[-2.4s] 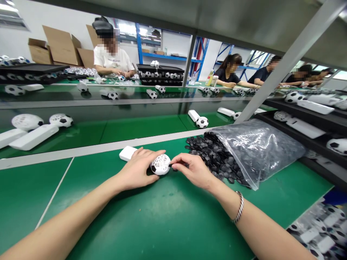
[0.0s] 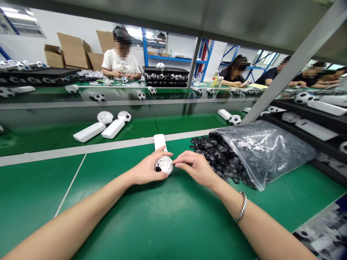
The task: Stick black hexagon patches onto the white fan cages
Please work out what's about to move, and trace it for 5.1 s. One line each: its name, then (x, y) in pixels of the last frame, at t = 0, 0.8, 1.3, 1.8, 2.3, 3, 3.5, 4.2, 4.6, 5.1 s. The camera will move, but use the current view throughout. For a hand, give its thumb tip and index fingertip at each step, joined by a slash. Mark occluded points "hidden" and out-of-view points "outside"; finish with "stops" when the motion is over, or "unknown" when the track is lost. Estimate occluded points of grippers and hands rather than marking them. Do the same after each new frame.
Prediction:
white soccer-ball handheld fan: (162, 155) (163, 154) (163, 156) (163, 156) (163, 156) (167, 160) (168, 159) (153, 119) (123, 118) (123, 118)
white soccer-ball handheld fan: (95, 127) (95, 127) (95, 127) (128, 126) (75, 169) (64, 178) (64, 178) (64, 178) (74, 164) (142, 169)
black hexagon patch: (173, 164) (169, 168) (168, 169) (168, 169) (168, 169) (155, 175) (156, 174) hidden hidden hidden
black hexagon patch: hidden hidden hidden (192, 155) (181, 157) (167, 168) (165, 171) hidden hidden hidden
left hand: (166, 175)/(172, 155) (169, 172)/(173, 157) (150, 138)/(145, 129) (123, 134)/(118, 128) (107, 181)/(100, 156) (159, 179)/(168, 161) (165, 174)/(168, 162) (157, 132)/(152, 121) (107, 148)/(92, 132) (160, 169)/(155, 147)
right hand: (177, 164)/(172, 164) (169, 169)/(171, 157) (192, 156)/(191, 156) (196, 157)/(194, 156) (184, 156)/(181, 158) (170, 169)/(168, 170) (167, 170)/(168, 169) (184, 153)/(185, 147) (195, 154)/(194, 155) (190, 153)/(188, 155)

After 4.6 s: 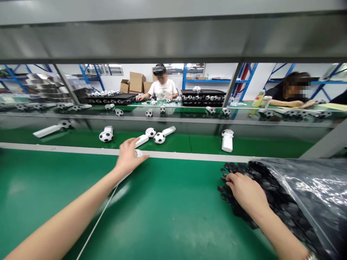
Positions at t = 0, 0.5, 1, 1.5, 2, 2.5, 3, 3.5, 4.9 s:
white soccer-ball handheld fan: (130, 162) (175, 181) (189, 186) (187, 186) (185, 185) (183, 175) (188, 173) (188, 173) (201, 170)
black hexagon patch: hidden hidden (209, 179) (201, 188) (199, 185) (193, 182) (192, 184) (191, 184) hidden
black hexagon patch: hidden hidden hidden hidden hidden hidden (211, 185) (201, 189) (189, 180)
left hand: (149, 155)/(142, 140) (190, 186)/(186, 162) (205, 194)/(200, 168) (204, 198)/(202, 167) (203, 192)/(203, 172) (187, 180)/(200, 167) (187, 179)/(206, 172) (205, 200)/(207, 173) (204, 190)/(205, 175)
right hand: (229, 181)/(228, 182) (223, 178)/(220, 180) (213, 180)/(208, 177) (204, 190)/(203, 190) (203, 184)/(203, 172) (208, 182)/(205, 180) (212, 185)/(212, 185) (202, 189)/(201, 181) (210, 184)/(205, 182)

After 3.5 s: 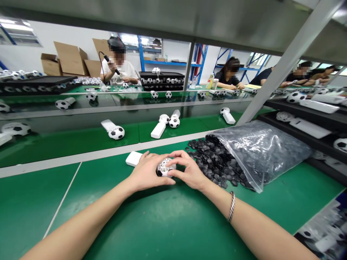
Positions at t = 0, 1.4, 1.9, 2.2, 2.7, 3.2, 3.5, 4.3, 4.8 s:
white soccer-ball handheld fan: (152, 163) (165, 157) (165, 158) (165, 158) (165, 159) (165, 159) (164, 158) (168, 159) (169, 159)
black hexagon patch: (168, 174) (156, 169) (157, 170) (157, 170) (158, 171) (159, 172) (158, 172) hidden hidden
black hexagon patch: hidden (173, 167) (173, 167) (174, 166) (175, 166) (169, 172) (168, 172) (166, 174) (162, 173)
left hand: (173, 182)/(172, 157) (171, 174)/(171, 158) unknown
right hand: (169, 174)/(167, 166) (176, 167)/(171, 166) (170, 169)/(167, 165) (171, 173)/(164, 167) (175, 166)/(177, 165) (172, 172)/(173, 171) (169, 171)/(174, 169) (193, 159)/(189, 157) (177, 164)/(176, 164)

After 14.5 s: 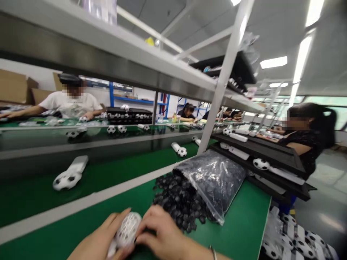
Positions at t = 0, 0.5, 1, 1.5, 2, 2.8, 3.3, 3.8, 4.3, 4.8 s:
white soccer-ball handheld fan: (123, 238) (104, 257) (106, 252) (110, 244) (100, 230) (104, 224) (113, 219) (120, 214) stops
black hexagon patch: hidden (133, 241) (131, 242) (133, 242) (119, 236) (115, 233) hidden hidden hidden hidden
black hexagon patch: hidden hidden hidden hidden hidden (135, 227) (128, 234) (121, 240) hidden hidden
black hexagon patch: hidden hidden hidden hidden hidden hidden hidden hidden (145, 209) (139, 222)
left hand: (129, 237)/(132, 210) (135, 249)/(135, 209) (132, 245)/(134, 211) (131, 247)/(134, 212) (106, 231)/(129, 205) (133, 237)/(131, 207) unknown
right hand: (138, 238)/(137, 235) (136, 241)/(136, 241) (134, 244)/(137, 217) (142, 222)/(139, 212) (159, 206)/(157, 205) (136, 229)/(136, 230) (133, 223)/(139, 216) (156, 211)/(153, 206) (147, 212)/(145, 210) (141, 221)/(139, 223)

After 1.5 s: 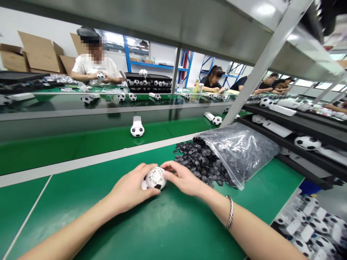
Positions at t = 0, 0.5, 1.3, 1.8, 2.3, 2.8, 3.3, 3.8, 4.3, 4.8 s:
white soccer-ball handheld fan: (141, 184) (132, 174) (135, 170) (141, 168) (146, 166) (149, 167) (149, 166) (149, 166) (151, 165) (151, 163)
black hexagon patch: (158, 186) (147, 180) (144, 178) hidden hidden hidden hidden hidden hidden hidden
black hexagon patch: hidden hidden (159, 177) (154, 180) (149, 183) hidden hidden hidden hidden hidden
black hexagon patch: hidden hidden hidden hidden hidden (167, 166) (162, 174) (152, 184) (153, 183) (147, 178)
left hand: (157, 189)/(158, 167) (137, 175)/(153, 161) (158, 183)/(155, 163) unknown
right hand: (165, 174)/(162, 167) (178, 166)/(176, 165) (160, 178)/(160, 179) (157, 174)/(162, 170) (175, 169)/(173, 165) (168, 169)/(166, 166) (165, 173)/(163, 174) (157, 184)/(156, 185) (164, 162)/(166, 162) (181, 154)/(177, 152)

